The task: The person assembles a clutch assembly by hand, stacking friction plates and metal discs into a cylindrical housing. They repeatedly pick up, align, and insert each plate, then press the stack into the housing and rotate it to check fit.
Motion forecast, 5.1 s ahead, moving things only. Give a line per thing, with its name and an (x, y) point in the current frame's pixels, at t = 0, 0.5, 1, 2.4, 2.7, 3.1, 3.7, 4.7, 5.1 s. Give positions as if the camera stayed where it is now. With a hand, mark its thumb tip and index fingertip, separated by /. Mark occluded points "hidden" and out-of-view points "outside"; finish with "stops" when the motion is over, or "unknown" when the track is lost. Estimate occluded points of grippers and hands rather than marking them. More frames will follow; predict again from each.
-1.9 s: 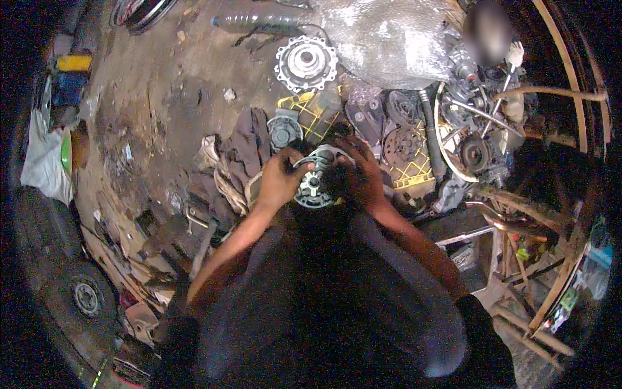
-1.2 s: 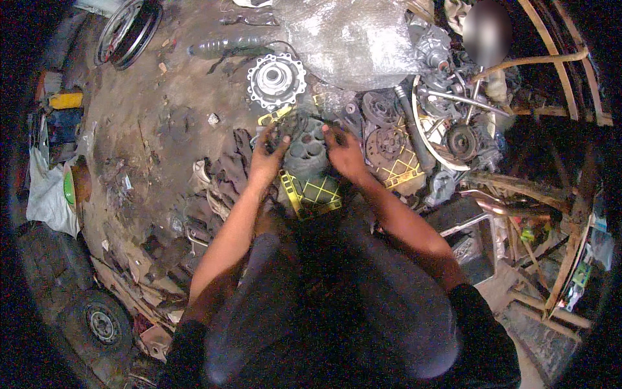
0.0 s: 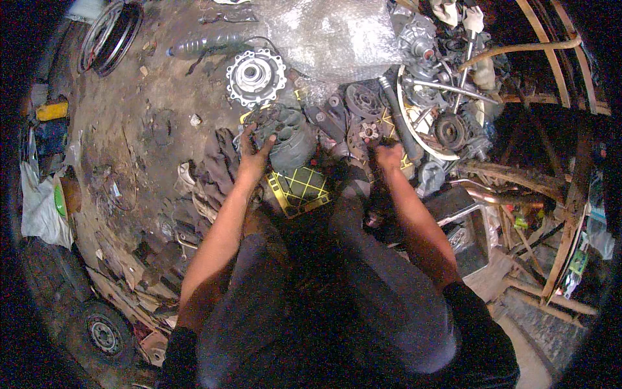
cylindrical metal housing with bores: (289, 138) (288, 138) (286, 138) (313, 185) (306, 174) (311, 179) (311, 171) (309, 160) (308, 159)
rusty perforated metal plate: (365, 139) (348, 136) (367, 135) (367, 134) (373, 132) (398, 135) (403, 139) (371, 148) (376, 144)
left hand: (276, 137)/(254, 124) (276, 138)/(255, 124) (277, 145)/(257, 124) (301, 202)/(313, 162) (293, 198)/(282, 148) (293, 185)/(277, 133) (297, 177)/(299, 138) (294, 166)/(296, 135) (292, 165)/(293, 135)
right hand: (372, 143)/(380, 146) (357, 145)/(363, 142) (392, 147)/(399, 137) (371, 151)/(381, 119) (364, 150)/(383, 116) (428, 119)/(384, 111) (432, 121)/(387, 113) (369, 166)/(371, 132) (379, 155)/(381, 124)

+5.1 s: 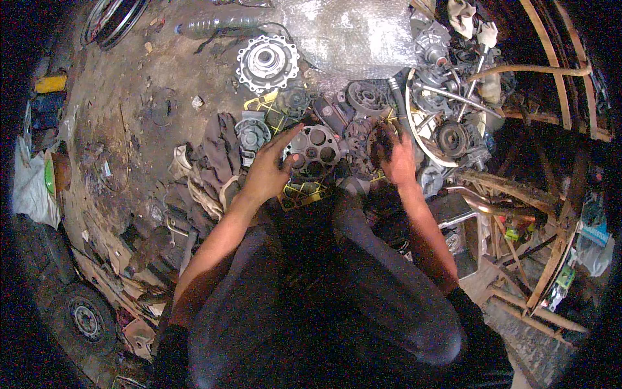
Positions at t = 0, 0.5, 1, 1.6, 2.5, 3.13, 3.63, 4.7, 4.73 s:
cylindrical metal housing with bores: (313, 152) (311, 150) (309, 151) (304, 163) stops
thin slotted metal disc: hidden (370, 134) (366, 141) (329, 148) (321, 154) (320, 151) (322, 147) (315, 149) (315, 149)
rusty perforated metal plate: (379, 144) hidden hidden hidden hidden hidden (363, 151) stops
right hand: (381, 154)/(386, 125) (355, 148)/(372, 118) (381, 126)/(382, 121) (354, 135)/(350, 124) (342, 141)/(336, 124) (340, 132)/(338, 122) (345, 156)/(347, 132) (337, 166)/(340, 139) (339, 165)/(341, 139)

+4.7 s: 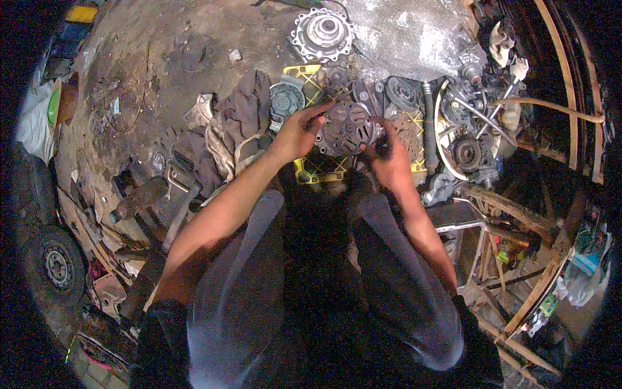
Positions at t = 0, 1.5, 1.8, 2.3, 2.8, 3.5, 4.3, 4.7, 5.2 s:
left hand: (326, 119)/(333, 105) (331, 133)/(338, 106) (328, 130)/(337, 107) (328, 130)/(338, 104) (332, 135)/(340, 105) (334, 136)/(340, 105) (331, 137)/(338, 106) stops

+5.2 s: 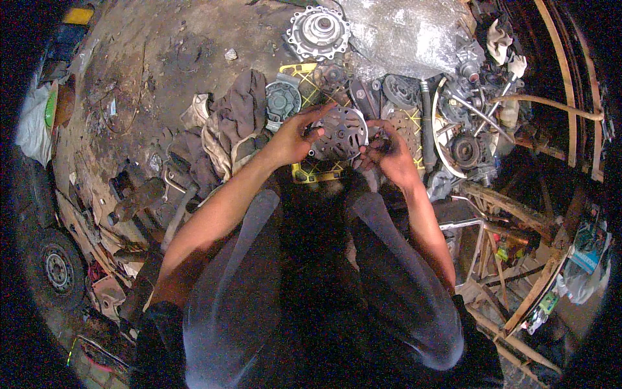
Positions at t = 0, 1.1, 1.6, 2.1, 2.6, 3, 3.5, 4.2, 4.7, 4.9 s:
left hand: (324, 134)/(335, 105) (318, 118)/(326, 101) (321, 124)/(324, 104) (333, 140)/(329, 103) (321, 130)/(330, 105) (324, 128)/(332, 104) (321, 121)/(329, 107) stops
right hand: (364, 148)/(367, 125) (363, 141)/(365, 127) (360, 143)/(365, 126) (355, 144)/(364, 123) (359, 144)/(367, 124) (347, 149)/(372, 104) (362, 139)/(372, 119) (377, 105)/(381, 90) (355, 159)/(367, 109) (353, 159)/(363, 106)

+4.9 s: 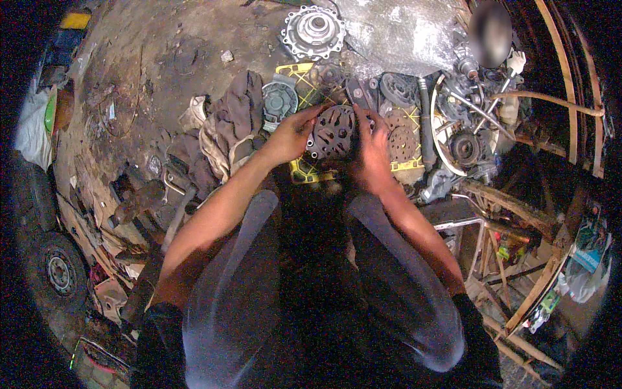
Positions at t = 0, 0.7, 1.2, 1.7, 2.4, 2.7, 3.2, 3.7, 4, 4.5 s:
left hand: (314, 122)/(324, 109) (319, 122)/(329, 107) (321, 122)/(330, 108) (326, 124)/(326, 107) (331, 134)/(330, 102) (329, 135)/(328, 101) (321, 130)/(328, 101) (320, 133)/(327, 101) (320, 135)/(326, 100) (320, 142)/(327, 103)
right hand: (351, 159)/(360, 105) (341, 162)/(358, 106) (357, 153)/(357, 108) (361, 131)/(364, 109) (360, 135)/(363, 122) (363, 132)/(364, 115) (358, 137)/(359, 114) (356, 137)/(358, 114) (354, 139)/(359, 116) (347, 148)/(356, 116)

